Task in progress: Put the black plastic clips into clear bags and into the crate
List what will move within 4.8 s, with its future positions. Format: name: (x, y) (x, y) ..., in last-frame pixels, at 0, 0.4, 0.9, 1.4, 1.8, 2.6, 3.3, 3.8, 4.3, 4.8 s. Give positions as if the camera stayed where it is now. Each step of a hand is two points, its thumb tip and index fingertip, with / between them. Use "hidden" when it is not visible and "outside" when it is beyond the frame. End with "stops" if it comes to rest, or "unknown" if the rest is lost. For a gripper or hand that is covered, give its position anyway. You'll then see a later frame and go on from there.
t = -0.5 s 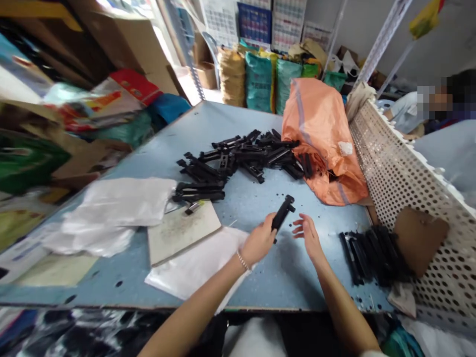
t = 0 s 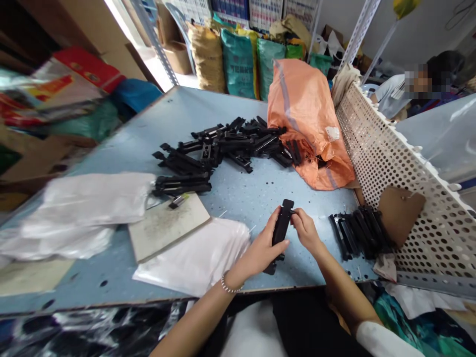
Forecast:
black plastic clip bundle: (279, 234) (273, 235) (271, 231) (275, 227) (270, 220) (288, 248) stops
black plastic clip bundle: hidden hidden hidden hidden hidden (232, 165) (231, 225) (248, 226) (273, 243) (273, 243)
black plastic clip bundle: (295, 152) (295, 152) (295, 152) (295, 152) (295, 152) (295, 152) (295, 152) (295, 152) (296, 152) (271, 214)
left hand: (286, 238)/(277, 205) (280, 242)/(276, 208) (280, 235)/(272, 207) (282, 231)/(274, 207) (275, 220)/(267, 198) (251, 196)/(248, 192) (265, 213)/(265, 211) (265, 217)/(256, 212) (265, 227)/(262, 215) (281, 212)/(281, 204)
right hand: (292, 214)/(290, 221) (289, 214)/(290, 223) (284, 216)/(288, 218) (285, 212)/(289, 217) (274, 242)/(278, 252) (253, 181)/(255, 176) (269, 208)/(270, 218) (270, 215)/(273, 216) (292, 157)/(292, 160) (286, 213)/(285, 215)

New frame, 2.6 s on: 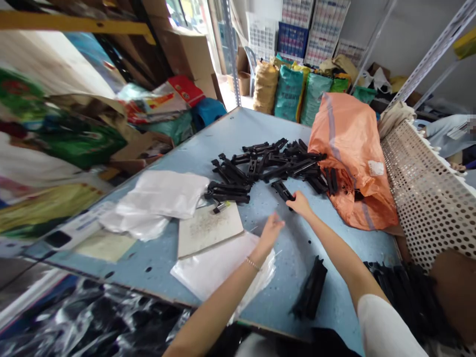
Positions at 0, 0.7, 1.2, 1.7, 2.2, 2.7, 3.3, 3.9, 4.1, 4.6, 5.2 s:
black plastic clip bundle: (283, 192) (307, 285) (304, 275) (330, 306) stops
black plastic clip bundle: (332, 180) (332, 180) (332, 180) (336, 183) (310, 252) (297, 266) (298, 288) (304, 302) stops
black plastic clip bundle: hidden hidden hidden hidden hidden (326, 200) (317, 182) (305, 227) (308, 241) (309, 258) (304, 270)
left hand: (287, 221)/(282, 215) (305, 249)/(301, 244) (300, 251)/(289, 240) (295, 259)/(292, 243) (325, 256)/(320, 241) (310, 246)/(302, 248) (299, 271)/(296, 258) (310, 226)/(300, 215) (317, 238)/(308, 222) (315, 270)/(306, 235) (315, 277)/(305, 238)
right hand: (288, 204)/(291, 200) (309, 244)/(305, 253) (303, 248)/(305, 249) (333, 189)/(331, 191) (326, 255)/(322, 254) (307, 277)/(307, 264) (322, 196)/(323, 189) (313, 242)/(312, 236) (326, 249)/(321, 240) (324, 240)/(319, 255) (320, 250)/(320, 261)

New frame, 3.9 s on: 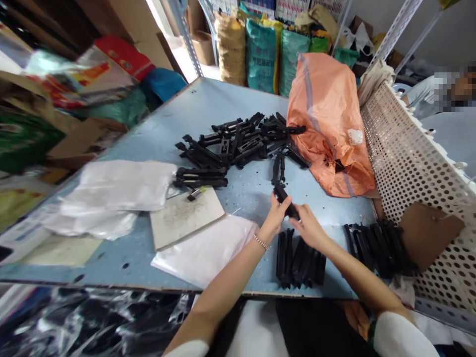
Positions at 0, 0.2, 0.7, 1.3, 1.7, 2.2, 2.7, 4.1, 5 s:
black plastic clip bundle: (286, 201) (288, 214) (288, 229) (282, 240) (282, 238) (273, 232) (274, 253) hidden hidden
black plastic clip bundle: (279, 167) (279, 167) (279, 167) (279, 167) (279, 167) (279, 167) (276, 170) (275, 244) (271, 238)
left hand: (290, 200)/(281, 190) (295, 209)/(288, 196) (294, 238)/(284, 208) (292, 244)/(283, 211) (290, 243)/(281, 211) (279, 233)/(273, 210) (269, 248)/(268, 232) (286, 251)/(278, 234) (277, 244)/(271, 216)
right hand: (294, 214)/(293, 209) (304, 218)/(301, 211) (301, 210)/(299, 225) (297, 220)/(299, 229) (296, 219)/(296, 230) (275, 260)/(284, 259) (277, 176)/(280, 179) (290, 238)/(287, 222) (285, 234)/(285, 246)

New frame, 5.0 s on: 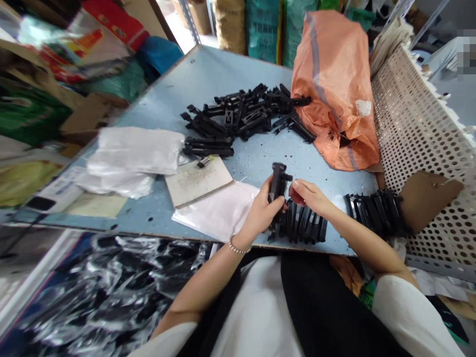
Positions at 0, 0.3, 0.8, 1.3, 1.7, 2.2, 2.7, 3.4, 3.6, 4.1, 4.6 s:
black plastic clip bundle: (319, 226) (319, 226) (319, 226) (319, 226) (319, 226) (319, 208) (323, 200) stops
black plastic clip bundle: (277, 196) (272, 194) (270, 215) (274, 213) (268, 215) (276, 219) (272, 224) (248, 208) (228, 205) (200, 236) (186, 218)
clear plastic bag: hidden hidden hidden hidden hidden hidden hidden (239, 217) (230, 219) (220, 223) (221, 203)
left hand: (283, 198)/(277, 176) (280, 192)/(275, 178) (269, 213)/(267, 205) (267, 217)/(265, 200) (262, 215)/(256, 198) (274, 217)/(269, 200) (274, 226)/(263, 207) (228, 217)/(225, 221) (225, 212)/(220, 215) (204, 217)/(214, 199) (228, 243)/(239, 225)
right hand: (290, 187)/(290, 202) (273, 226)/(280, 223) (301, 145)/(303, 144) (351, 176)/(349, 174) (319, 206)/(316, 198) (317, 213)/(315, 201) (274, 243)/(279, 217) (270, 219)/(271, 217) (256, 212)/(248, 214) (249, 226)/(238, 246) (225, 241)/(229, 227)

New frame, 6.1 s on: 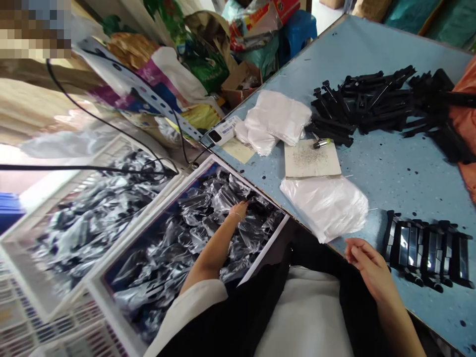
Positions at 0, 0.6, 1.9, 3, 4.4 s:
black plastic clip bundle: (393, 241) (393, 241) (393, 249) (256, 155) hidden
clear plastic bag: hidden hidden (335, 218) (257, 152) hidden
left hand: (248, 208)/(247, 200) (244, 200)/(241, 198) (326, 213)/(324, 212) (258, 184)/(270, 182) unknown
right hand: (353, 247)/(346, 243) (357, 252)/(350, 248) (391, 275)/(384, 256) (358, 249)/(348, 240) (380, 246)/(369, 237)

